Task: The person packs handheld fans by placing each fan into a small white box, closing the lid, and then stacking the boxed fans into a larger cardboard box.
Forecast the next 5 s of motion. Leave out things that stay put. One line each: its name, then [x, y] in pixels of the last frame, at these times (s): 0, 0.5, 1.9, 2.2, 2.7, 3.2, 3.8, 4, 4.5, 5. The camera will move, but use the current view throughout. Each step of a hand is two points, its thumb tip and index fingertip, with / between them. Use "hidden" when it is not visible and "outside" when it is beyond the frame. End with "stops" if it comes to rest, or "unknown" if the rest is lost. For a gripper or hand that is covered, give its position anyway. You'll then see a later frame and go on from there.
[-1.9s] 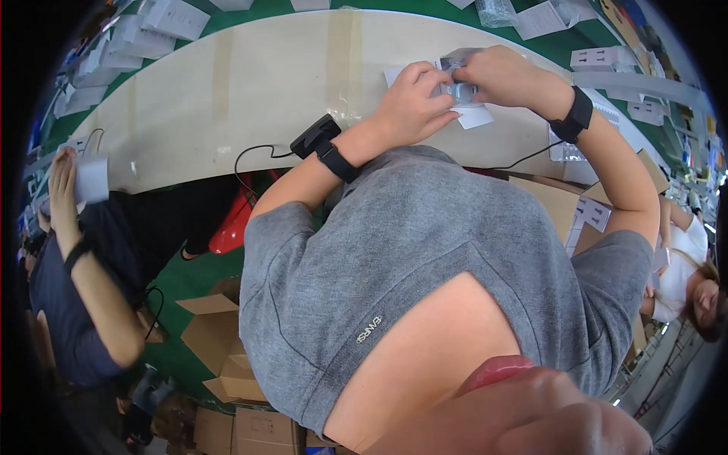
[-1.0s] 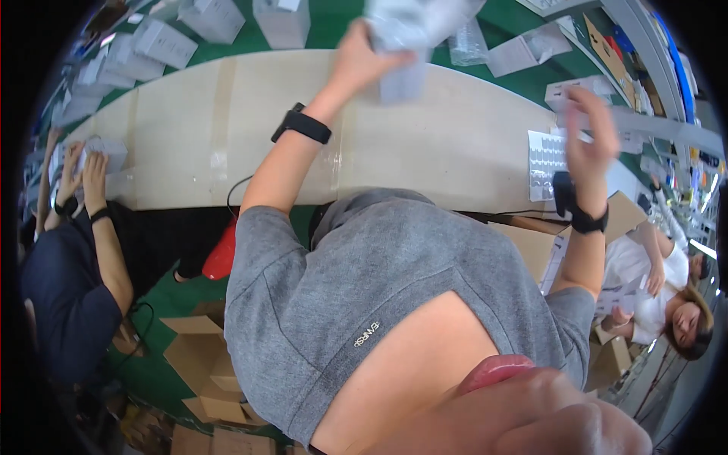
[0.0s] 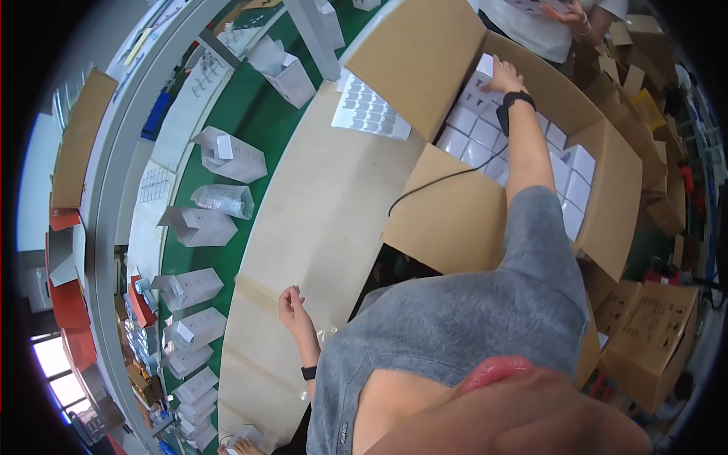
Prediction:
small white fan box: [485, 80] [383, 155] [315, 252] [314, 244] [303, 253] [307, 241] [301, 235] [294, 242] [306, 227] [319, 222]
left hand: [294, 286]/[296, 283] [408, 226]/[366, 171] [327, 274]/[297, 246] [313, 257]/[292, 249] [287, 257]/[287, 261] [283, 254]/[295, 256] [291, 246]/[281, 240] [314, 250]/[300, 243] [308, 244]/[296, 236] [332, 240]/[330, 242]
right hand: [485, 83]/[497, 51] [407, 149]/[401, 87] [281, 231]/[280, 225] [282, 211]/[283, 207] [322, 258]/[311, 251] [337, 244]/[312, 245] [338, 234]/[326, 233] [309, 241]/[298, 243] [340, 253]/[331, 254] [311, 212]/[310, 210]

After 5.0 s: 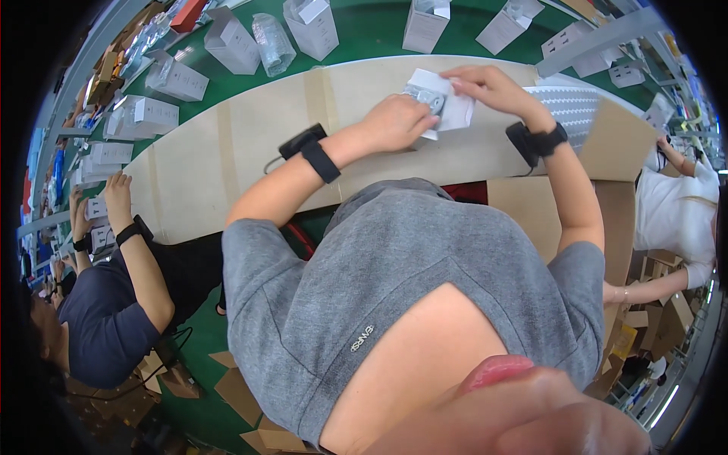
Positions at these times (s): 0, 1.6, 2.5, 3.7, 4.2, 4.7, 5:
small white fan box: [437, 102] [382, 92] [375, 102] [376, 122] [372, 70] [351, 15] [351, 15]
left hand: [437, 125]/[426, 124] [375, 86]/[374, 78] [386, 114]/[384, 92] [361, 142]/[362, 110] [352, 94]/[353, 59] [413, 132]/[418, 113] [457, 171]/[467, 158]
right hand: [455, 91]/[449, 89] [411, 111]/[408, 104] [408, 106]/[401, 92] [418, 178]/[404, 142] [401, 97]/[409, 25] [403, 55]/[427, 39] [598, 253]/[595, 199]

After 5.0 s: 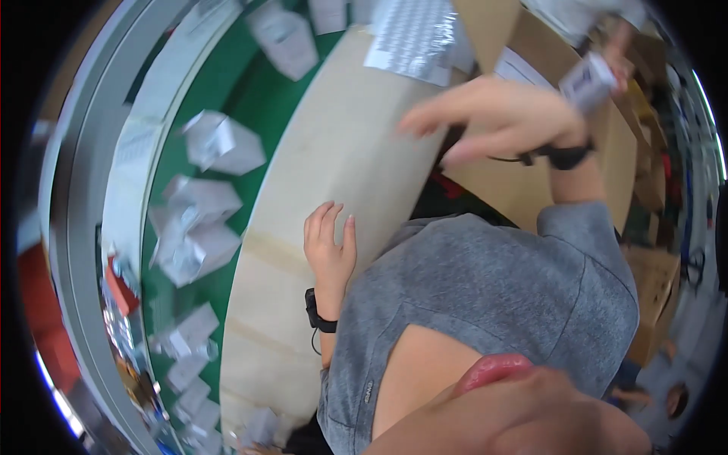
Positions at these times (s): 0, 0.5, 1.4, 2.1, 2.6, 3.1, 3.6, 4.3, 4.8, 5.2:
small white fan box: hidden [518, 133] [396, 99] [315, 235] [341, 246] [310, 223] [300, 241] [313, 209] [304, 223] [302, 212]
left hand: [351, 218]/[343, 205] [401, 209]/[400, 193] [428, 151]/[417, 94] [351, 220]/[306, 171] [359, 235]/[330, 189] [343, 200]/[287, 184] [280, 208]/[283, 208] [330, 189]/[319, 182] [316, 210]/[309, 211] [317, 196]/[309, 194]
right hand: [468, 160]/[417, 127] [515, 140]/[515, 111] [463, 80]/[450, 59] [354, 188]/[321, 160] [364, 200]/[360, 178] [311, 176]/[290, 142] [332, 219]/[315, 212] [317, 167]/[321, 164] [308, 178]/[305, 173] [316, 177]/[303, 168]

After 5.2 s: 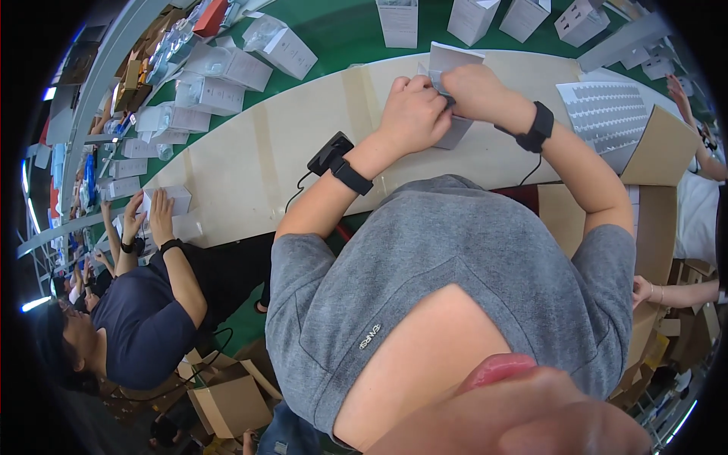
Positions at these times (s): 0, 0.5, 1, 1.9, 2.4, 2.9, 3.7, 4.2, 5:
small white fan box: [450, 100] [459, 110] [452, 103] [469, 122] [415, 40] [338, 25] [272, 25] stops
small white fan box: hidden hidden hidden hidden hidden [582, 328] [578, 317] [584, 301] [645, 253]
left hand: [447, 116]/[442, 108] [438, 113]/[439, 90] [432, 122]/[427, 109] [479, 164]/[489, 94] [423, 55]/[371, 26] [363, 27]/[320, 35] [449, 98]/[449, 88] [476, 86]/[479, 79] [588, 231]/[657, 222]
right hand: [456, 106]/[455, 89] [458, 121]/[443, 78] [447, 112]/[450, 92] [517, 140]/[521, 106] [621, 127]/[618, 101] unknown

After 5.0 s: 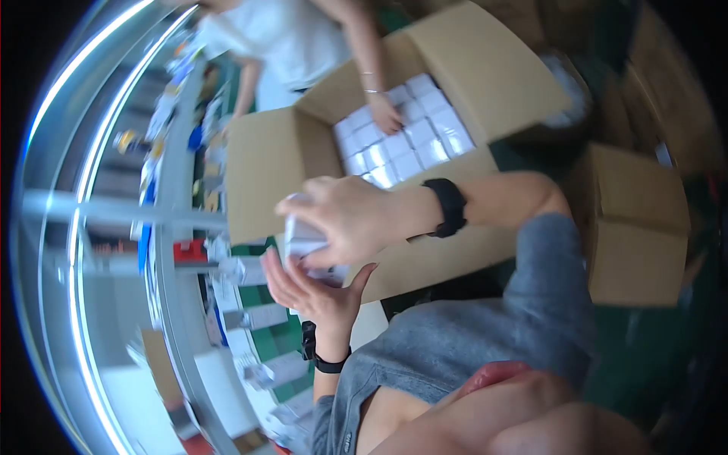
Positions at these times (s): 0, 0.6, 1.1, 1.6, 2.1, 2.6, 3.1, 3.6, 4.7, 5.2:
small white fan box: [313, 245] [363, 306] [362, 312] [340, 365] [340, 374] [346, 377] [334, 383] [341, 372] [332, 392] [287, 345]
left hand: [357, 268]/[285, 254] [375, 319]/[355, 273] [369, 341]/[356, 289] [363, 377]/[328, 360] [343, 381]/[336, 377] [337, 386]/[341, 383] [350, 381]/[340, 381] [350, 378]/[345, 377] [339, 395]/[322, 399] [337, 385]/[328, 389]
right hand: [312, 253]/[288, 210] [379, 301]/[344, 289] [354, 261]/[350, 253] [307, 351]/[311, 350] [315, 363]/[317, 359] [359, 365]/[350, 370] [354, 376]/[351, 374] [361, 362]/[358, 359] [341, 389]/[306, 390] [293, 358]/[277, 337]

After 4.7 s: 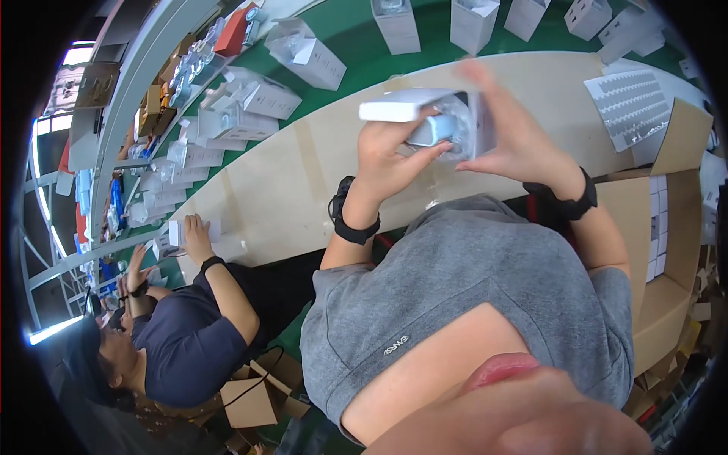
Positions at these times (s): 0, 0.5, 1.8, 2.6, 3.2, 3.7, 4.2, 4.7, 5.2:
small white fan box: [441, 125] [444, 23] [511, 6] [511, 6] [511, 6] [511, 6] [511, 6] hidden hidden
small white fan box: hidden hidden [657, 236] [657, 236] [663, 230] [703, 199] [603, 190] [608, 196] [601, 176]
left hand: [447, 145]/[435, 111] [432, 118]/[424, 104] [547, 198]/[553, 184] [575, 186]/[577, 171] [597, 182]/[601, 168] [660, 192]/[689, 169] [579, 187]/[585, 167] [595, 179]/[586, 178] [610, 191]/[590, 176]
right hand: [464, 153]/[464, 90] [433, 32]/[464, 13] [635, 272]/[650, 260] [636, 236]/[651, 225] [655, 230]/[666, 219] [707, 195]/[714, 185] [624, 203]/[628, 184] [623, 216]/[629, 210] [601, 207]/[620, 177]

